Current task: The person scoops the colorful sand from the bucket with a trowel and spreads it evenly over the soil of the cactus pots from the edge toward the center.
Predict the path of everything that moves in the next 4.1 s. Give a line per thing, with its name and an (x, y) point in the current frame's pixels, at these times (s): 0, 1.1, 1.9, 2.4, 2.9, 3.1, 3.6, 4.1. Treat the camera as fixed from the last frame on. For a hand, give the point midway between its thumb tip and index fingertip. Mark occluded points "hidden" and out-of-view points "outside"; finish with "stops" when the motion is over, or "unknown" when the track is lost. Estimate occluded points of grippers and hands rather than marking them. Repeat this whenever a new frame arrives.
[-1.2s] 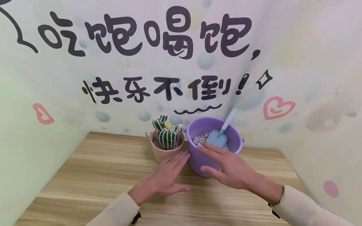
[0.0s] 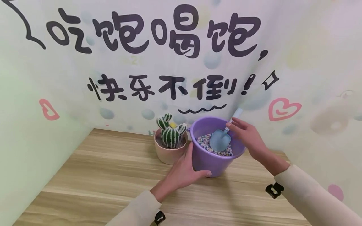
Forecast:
light blue plastic trowel: (225, 132) (225, 133) (224, 134) (225, 127) (231, 120) (228, 122) (224, 126) (223, 126)
left hand: (202, 153) (199, 147) stops
right hand: (229, 121) (237, 114) (231, 114) (232, 109) (235, 105) (231, 109) (228, 112) (228, 112)

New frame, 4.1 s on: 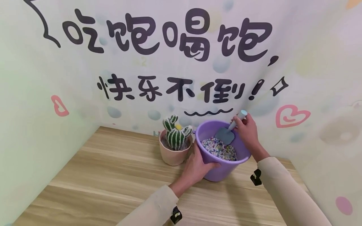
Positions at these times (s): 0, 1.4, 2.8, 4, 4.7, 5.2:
light blue plastic trowel: (229, 130) (225, 137) (225, 142) (224, 139) (225, 135) (226, 134)
right hand: (235, 116) (228, 121) (225, 125) (229, 121) (233, 117) (234, 117)

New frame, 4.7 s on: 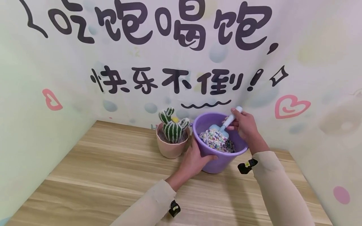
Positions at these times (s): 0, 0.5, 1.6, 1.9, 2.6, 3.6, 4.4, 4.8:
light blue plastic trowel: (223, 128) (223, 127) (229, 124) (233, 126) (239, 134) (239, 146) (234, 153) (234, 155)
right hand: (231, 110) (232, 109) (243, 110) (249, 112) (260, 122) (262, 135) (256, 141) (256, 143)

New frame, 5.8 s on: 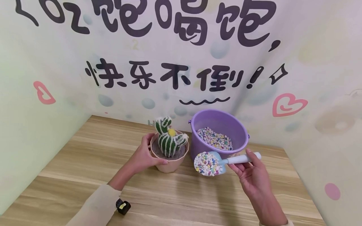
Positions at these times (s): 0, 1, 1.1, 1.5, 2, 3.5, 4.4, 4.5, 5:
light blue plastic trowel: (224, 162) (218, 161) stops
cactus in pink pot: (169, 148) (174, 160) (174, 161) (175, 164) hidden (177, 167) stops
left hand: (160, 147) (164, 156) (165, 157) (166, 160) unknown
right hand: (245, 150) (240, 149) (240, 149) (239, 149) (238, 149) (239, 145) stops

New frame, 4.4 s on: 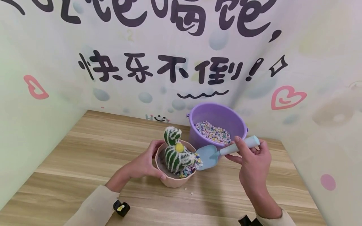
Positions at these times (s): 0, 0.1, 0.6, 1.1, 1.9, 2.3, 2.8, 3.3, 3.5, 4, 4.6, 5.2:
light blue plastic trowel: (218, 154) (219, 154) (217, 155) (216, 152) (235, 117) (232, 116) (233, 115) (236, 117) (237, 118) (233, 122) (232, 124) (231, 127)
cactus in pink pot: (176, 161) (176, 162) (176, 160) (176, 158) (178, 158) (178, 157) (178, 155) (178, 154) stops
left hand: (166, 158) (166, 157) (166, 157) (166, 156) (171, 155) (172, 155) (171, 153) stops
right hand: (240, 138) (239, 138) (237, 138) (236, 134) (258, 98) (249, 97) (241, 96) (238, 98) (238, 100) (236, 104) (237, 105) (237, 108)

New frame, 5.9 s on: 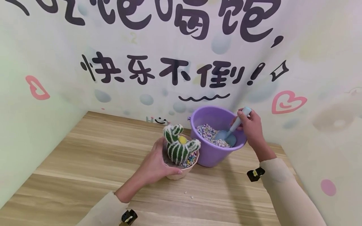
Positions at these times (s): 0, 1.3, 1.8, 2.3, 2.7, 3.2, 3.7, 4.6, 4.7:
light blue plastic trowel: (230, 132) (232, 126) (233, 124) (237, 125) (237, 133) (234, 142) (230, 148) (223, 154) (223, 155)
right hand: (237, 112) (244, 110) (249, 109) (254, 112) (256, 118) (256, 128) (250, 133) (244, 139) (243, 140)

